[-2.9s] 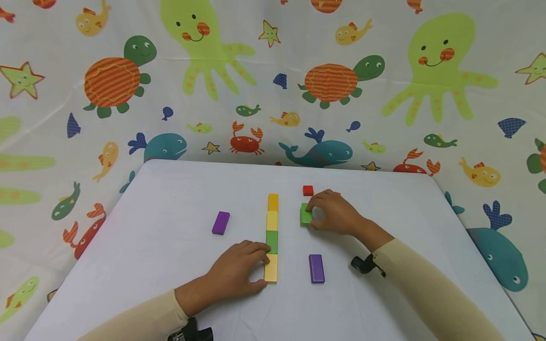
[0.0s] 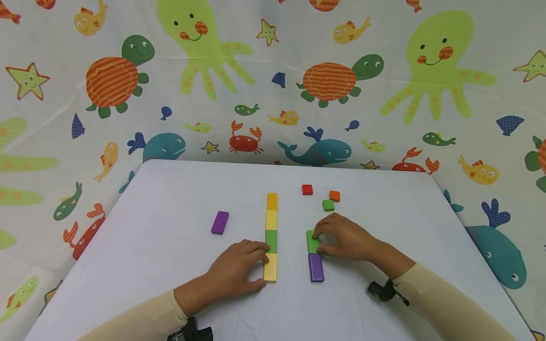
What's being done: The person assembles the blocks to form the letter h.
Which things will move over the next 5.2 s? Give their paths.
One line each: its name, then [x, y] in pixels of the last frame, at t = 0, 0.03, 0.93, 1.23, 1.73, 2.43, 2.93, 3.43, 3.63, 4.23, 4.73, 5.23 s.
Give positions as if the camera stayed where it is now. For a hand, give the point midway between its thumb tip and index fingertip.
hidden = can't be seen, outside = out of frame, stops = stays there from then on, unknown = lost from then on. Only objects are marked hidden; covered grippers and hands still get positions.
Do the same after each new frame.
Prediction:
long purple block: [220, 223] [220, 223] [220, 223] [220, 223] [220, 223] [220, 223] [220, 223] [220, 223] [220, 223] [220, 223] [224, 214] [242, 206]
right hand: [311, 247] [311, 247] [286, 223] [275, 214] [263, 205] [241, 205] [229, 208] [223, 212] [220, 213] [219, 217] [227, 211] [244, 206]

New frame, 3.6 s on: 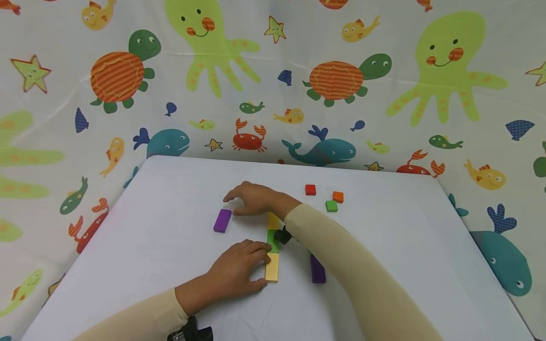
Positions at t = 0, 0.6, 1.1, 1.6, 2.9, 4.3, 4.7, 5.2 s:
long purple block: [223, 221] [223, 221] [227, 211] [246, 203] [291, 208] [295, 221] stops
left hand: [264, 274] [268, 272] [265, 266] [266, 266] [272, 279] stops
right hand: [223, 210] [222, 214] [230, 208] [248, 203] [293, 210] [299, 223] [299, 224] [306, 213]

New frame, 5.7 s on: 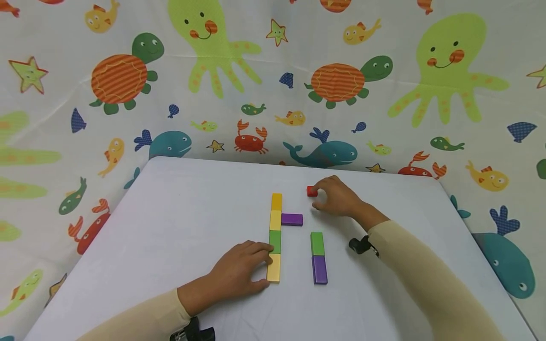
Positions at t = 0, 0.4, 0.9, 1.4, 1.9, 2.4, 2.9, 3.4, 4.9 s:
small red block: [311, 191] [312, 192] [312, 192] [311, 195] [310, 206] [310, 213] stops
small green block: hidden hidden [333, 210] hidden hidden hidden hidden hidden [323, 214]
right hand: [308, 200] [308, 196] [309, 194] [309, 198] [309, 209] [308, 216] [306, 220] [310, 216] [317, 215]

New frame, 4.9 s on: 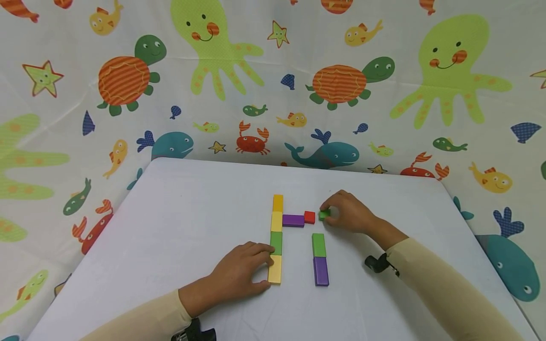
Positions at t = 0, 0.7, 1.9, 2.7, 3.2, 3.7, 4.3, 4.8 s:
small orange block: hidden hidden [340, 198] [341, 198] [337, 204] [333, 213] [327, 220] [324, 224]
right hand: [319, 216] [314, 219] [337, 202] [342, 201] [337, 207] [333, 217] [327, 226] [325, 228]

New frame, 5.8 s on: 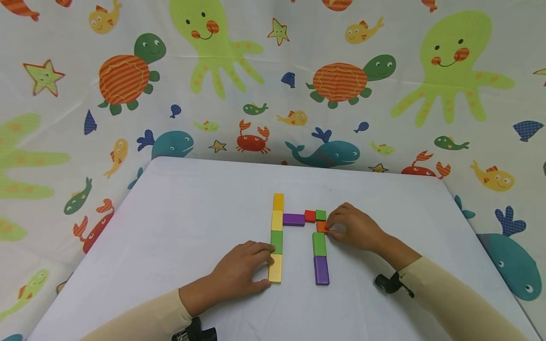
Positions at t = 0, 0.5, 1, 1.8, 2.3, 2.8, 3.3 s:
right hand: [323, 234] [321, 234] [321, 235] [319, 234] [319, 237] [315, 257] [315, 260]

